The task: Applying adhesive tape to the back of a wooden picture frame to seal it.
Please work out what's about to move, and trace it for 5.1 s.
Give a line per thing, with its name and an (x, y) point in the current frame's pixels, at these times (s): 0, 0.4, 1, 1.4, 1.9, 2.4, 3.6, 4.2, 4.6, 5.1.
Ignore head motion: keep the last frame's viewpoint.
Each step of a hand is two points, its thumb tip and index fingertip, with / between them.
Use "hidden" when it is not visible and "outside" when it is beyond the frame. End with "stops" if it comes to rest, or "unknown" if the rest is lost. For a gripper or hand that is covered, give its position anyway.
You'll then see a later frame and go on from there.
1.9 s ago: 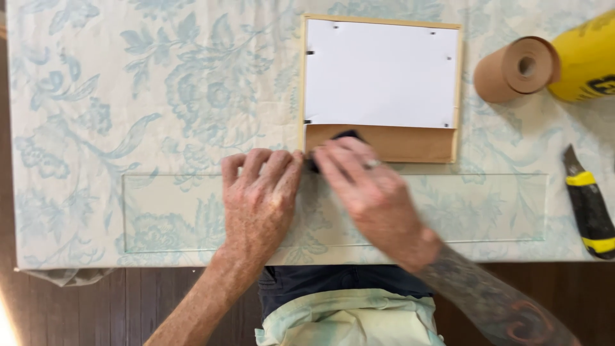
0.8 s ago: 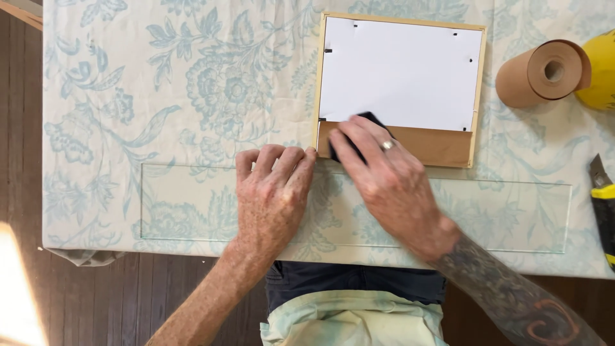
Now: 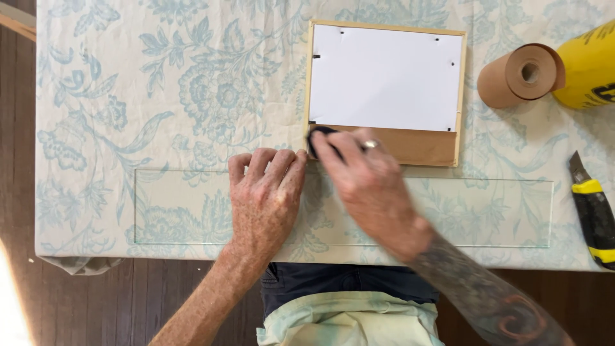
black cloth: (323, 141) (396, 140) (326, 132) (435, 141) (317, 131) (460, 159) (331, 164) (323, 169) (311, 165) (363, 167)
left hand: (290, 157)/(301, 157) (291, 156)/(304, 155) (299, 152)/(306, 156) (296, 152)/(306, 157) (294, 152)/(303, 156) (301, 151)/(307, 154) (294, 155)/(297, 155) (290, 152)/(292, 161) (296, 156)/(297, 155) (296, 155)/(300, 156)
right hand: (341, 153)/(322, 133) (406, 152)/(388, 130) (335, 149)/(325, 124) (439, 151)/(426, 130) (338, 153)/(316, 128) (453, 172)/(447, 148) (345, 167)/(322, 153) (347, 170)/(321, 157) (337, 169)/(310, 154) (380, 170)/(357, 156)

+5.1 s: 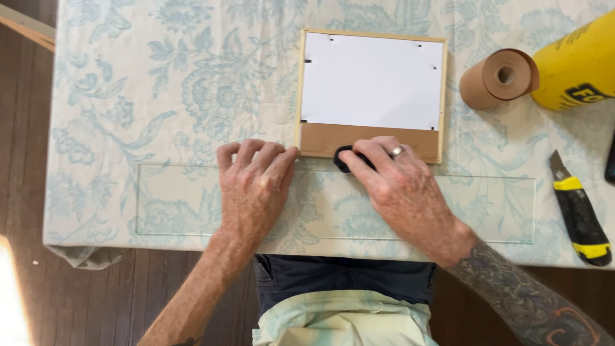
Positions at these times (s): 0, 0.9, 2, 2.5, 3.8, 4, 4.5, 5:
black cloth: (351, 160) (438, 163) (433, 175) (399, 138) (534, 153) stops
wooden picture frame with white backing: (372, 96) (372, 96) (372, 96) (372, 96) (372, 96) (371, 99) (399, 13) (362, 83)
left hand: (290, 151)/(294, 151) (297, 137)/(301, 130) (313, 151)/(301, 131) (299, 148)/(293, 140) (410, 191)/(390, 165) (412, 181)/(388, 159) (336, 104)/(292, 63) (367, 10)/(358, 7)
right hand: (369, 165)/(347, 151) (451, 175)/(439, 148) (439, 179)/(433, 158) (399, 156)/(379, 138) (411, 72)/(421, 24) (370, 53)/(376, 14) (454, 121)/(478, 73) (376, 177)/(356, 151)

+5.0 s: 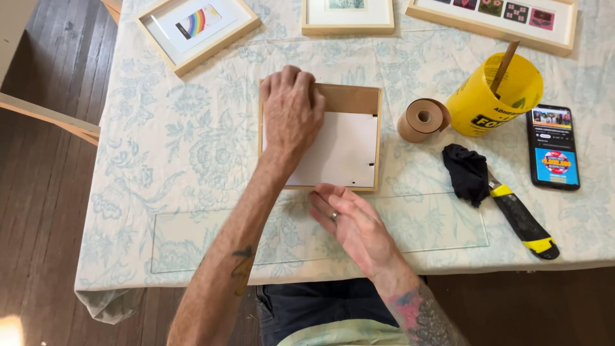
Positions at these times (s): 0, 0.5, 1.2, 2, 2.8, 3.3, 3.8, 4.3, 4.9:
roll of brown paper tape: (422, 120) (422, 120) (422, 120) (422, 120) (422, 122) (429, 181) (381, 235) (352, 174) (362, 162)
left hand: (315, 89)/(309, 88) (317, 96)/(309, 95) (266, 160)/(262, 153) (432, 151)/(438, 90) (437, 137)/(422, 87) (445, 194)/(425, 147) (317, 208)/(336, 210) (279, 177)/(268, 163) (272, 173)/(267, 166)
right hand: (336, 201)/(321, 186) (354, 178)/(334, 173) (371, 193)/(384, 164) (435, 216)/(434, 200) (453, 224)/(451, 210) (397, 209)/(444, 169) (370, 254)/(377, 210) (349, 202)/(343, 161) (355, 185)/(351, 150)

